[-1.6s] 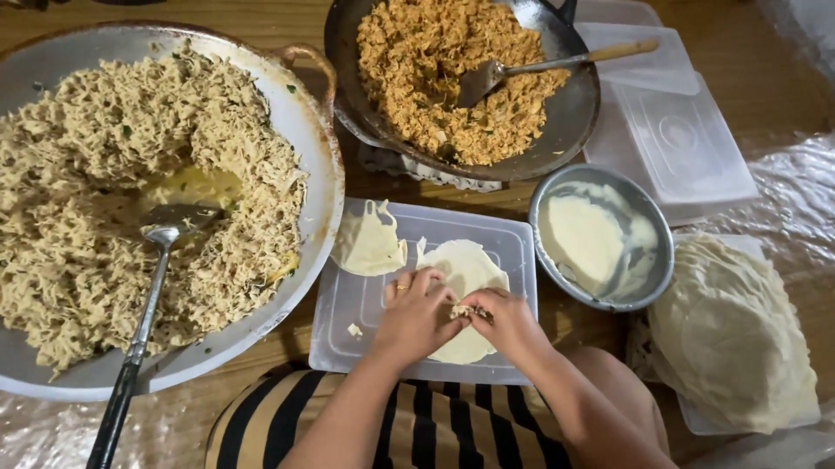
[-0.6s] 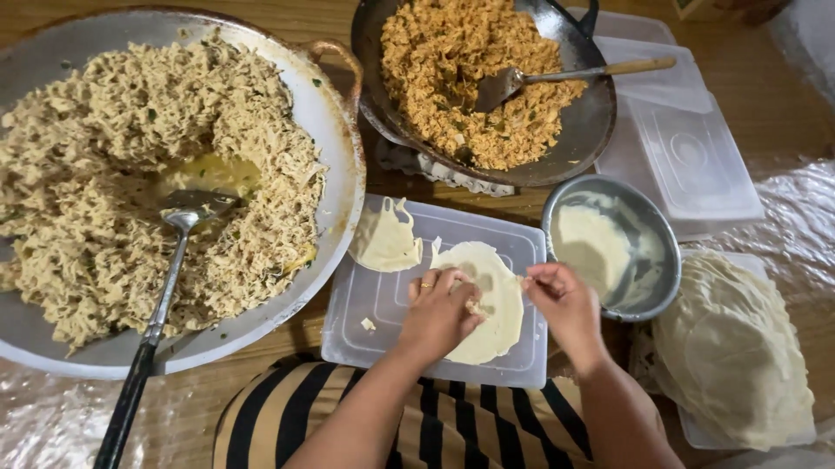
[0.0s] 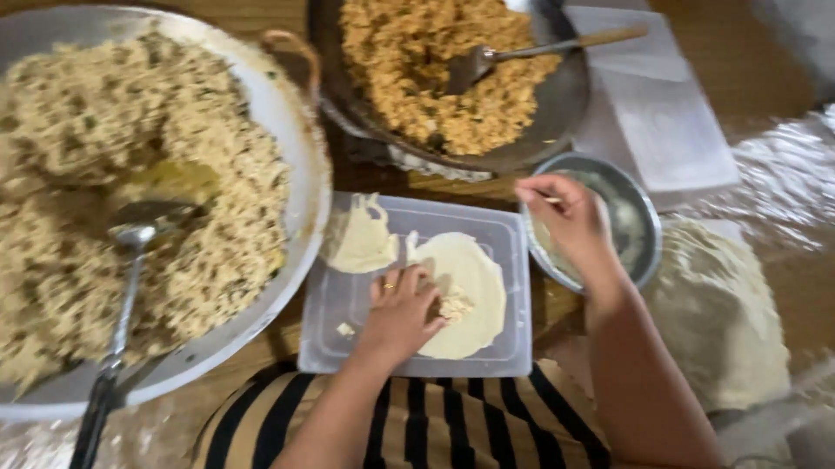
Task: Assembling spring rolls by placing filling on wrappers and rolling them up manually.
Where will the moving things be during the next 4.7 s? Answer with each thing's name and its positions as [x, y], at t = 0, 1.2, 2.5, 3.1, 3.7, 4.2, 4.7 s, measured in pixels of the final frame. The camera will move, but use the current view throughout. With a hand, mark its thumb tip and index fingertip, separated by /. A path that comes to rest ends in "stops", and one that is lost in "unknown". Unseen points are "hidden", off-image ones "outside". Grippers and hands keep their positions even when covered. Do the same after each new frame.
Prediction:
round spring roll wrapper: [459, 294] [459, 294] [459, 294] [459, 294] [459, 294] [459, 294] [428, 286]
small metal spoon: hidden [623, 283] [616, 290] [589, 298] stops
small portion of shredded chicken filling: [454, 306] [454, 306] [454, 306] [457, 315] [453, 323] [419, 317] [419, 317]
left hand: [443, 326]/[435, 301] [431, 299]/[425, 290] [436, 364]/[429, 355] [436, 320]/[436, 305] [434, 322]/[428, 323] [385, 342]/[391, 325] [400, 361]/[401, 350]
right hand: [527, 202]/[523, 190] [619, 297]/[608, 290] [586, 304]/[596, 297] [477, 317]/[466, 302] [482, 324]/[473, 324] [471, 317]/[461, 306] [448, 348]/[446, 336]

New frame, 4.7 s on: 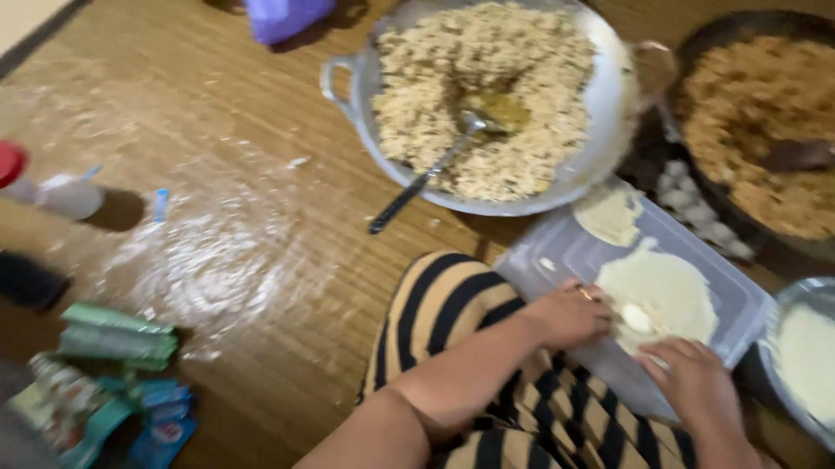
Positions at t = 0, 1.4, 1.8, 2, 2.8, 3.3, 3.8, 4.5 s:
round spring roll wrapper: [655, 302] [680, 307] [676, 301] [677, 299] [673, 307] stops
left hand: [600, 337]/[602, 332] [648, 292]/[645, 288] [644, 304]/[639, 302] [616, 305]/[621, 296] [644, 320]/[646, 314] [632, 339]/[653, 311] [647, 327]/[650, 313] [652, 347]/[671, 319]
right hand: [644, 362]/[648, 353] [652, 338]/[660, 321] [642, 330]/[658, 309] [641, 326]/[648, 301] [695, 368]/[698, 359] [670, 333]/[672, 320] [673, 350]/[682, 333] [703, 312]/[708, 311]

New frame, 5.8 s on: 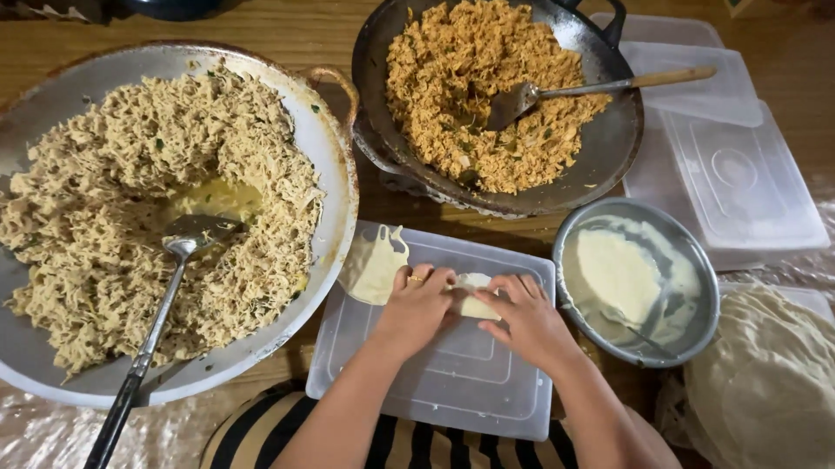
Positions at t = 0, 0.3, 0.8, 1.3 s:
round spring roll wrapper: [475, 298] [480, 283] [490, 286] [532, 393]
left hand: [454, 317]/[452, 302] [454, 277]/[449, 272] [474, 310]/[483, 279] [430, 360]/[547, 358]
right hand: [486, 320]/[481, 298] [501, 286]/[498, 275] [503, 288]/[504, 265] outside/[545, 407]

